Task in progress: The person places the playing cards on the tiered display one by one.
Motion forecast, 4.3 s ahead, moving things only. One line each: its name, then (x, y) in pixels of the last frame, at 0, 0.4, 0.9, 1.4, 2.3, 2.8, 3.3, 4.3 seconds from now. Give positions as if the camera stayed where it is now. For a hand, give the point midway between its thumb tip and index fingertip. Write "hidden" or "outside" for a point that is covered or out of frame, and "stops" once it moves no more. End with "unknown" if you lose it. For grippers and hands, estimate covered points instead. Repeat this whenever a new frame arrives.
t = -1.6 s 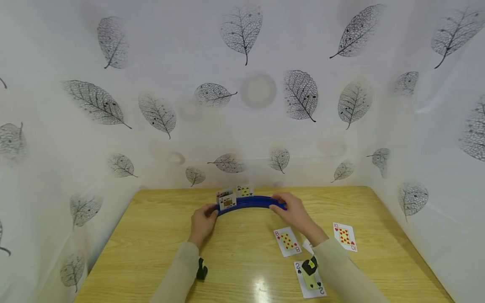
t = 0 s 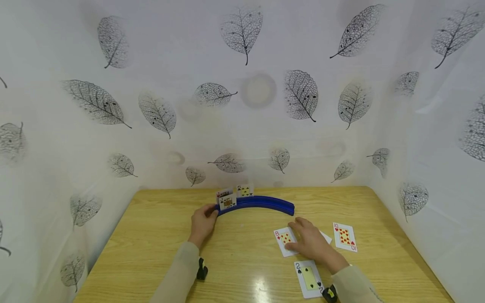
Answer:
eight of diamonds playing card: (287, 242) (287, 242) (288, 241) (287, 240) (275, 223) (268, 217) (260, 208) (251, 199)
right hand: (287, 235) (287, 236) (287, 236) (286, 229) (278, 216) (272, 210) (265, 203) (254, 194)

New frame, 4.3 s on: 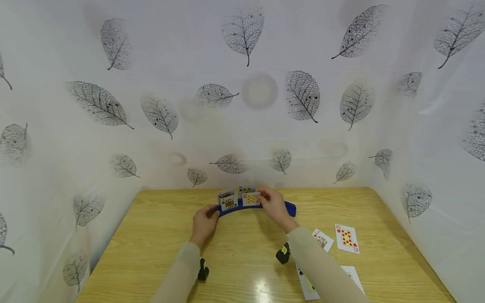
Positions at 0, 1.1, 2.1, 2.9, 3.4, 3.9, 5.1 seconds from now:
right hand: (256, 195) (254, 196) (253, 196) (268, 196) (290, 207) (306, 222) (323, 246)

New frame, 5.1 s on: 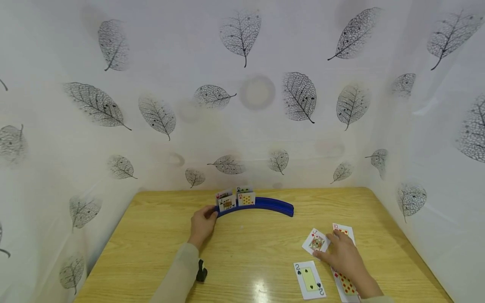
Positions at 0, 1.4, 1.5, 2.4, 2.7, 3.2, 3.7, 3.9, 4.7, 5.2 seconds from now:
jack of diamonds playing card: (317, 243) (310, 231) (307, 229) (291, 216) (287, 210) (278, 202) (273, 196) (273, 193) (270, 191) (268, 192)
right hand: (320, 245) (318, 225) (315, 223) (298, 210) (293, 205) (285, 197) (280, 191) (278, 188) (274, 187) (272, 188)

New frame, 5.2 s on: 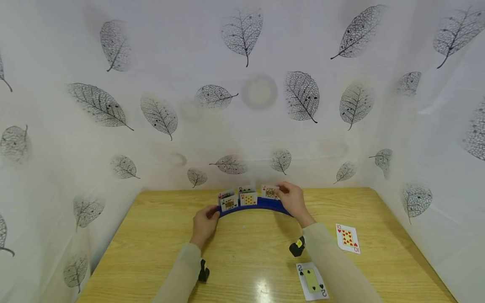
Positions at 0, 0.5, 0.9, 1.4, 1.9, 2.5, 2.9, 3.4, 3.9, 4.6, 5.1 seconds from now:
right hand: (275, 188) (274, 189) (273, 189) (274, 189) (280, 192) (290, 208) (299, 224) (306, 246) (311, 271) stops

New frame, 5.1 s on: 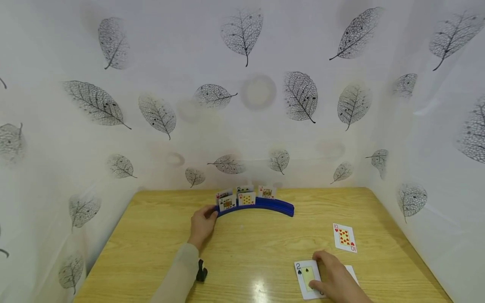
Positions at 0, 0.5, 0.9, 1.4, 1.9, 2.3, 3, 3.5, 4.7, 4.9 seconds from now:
two of spades playing card: (310, 279) (310, 278) (304, 263) (295, 242) (286, 226) (281, 217) (275, 208) (272, 202) (268, 200) (268, 200)
right hand: (309, 273) (312, 264) (309, 254) (301, 237) (293, 223) (287, 215) (281, 205) (278, 200) (273, 200) (273, 201)

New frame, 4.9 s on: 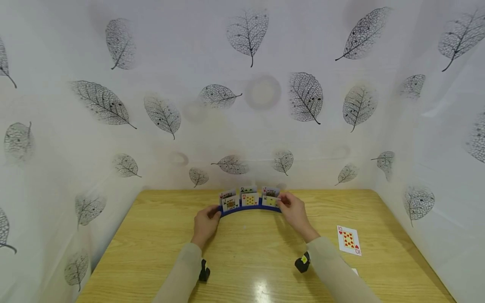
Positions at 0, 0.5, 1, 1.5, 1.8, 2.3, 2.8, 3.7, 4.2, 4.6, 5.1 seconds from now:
right hand: (277, 201) (276, 201) (276, 201) (276, 201) (280, 200) (293, 201) (310, 207) (340, 218) (347, 225) (350, 231) (350, 233)

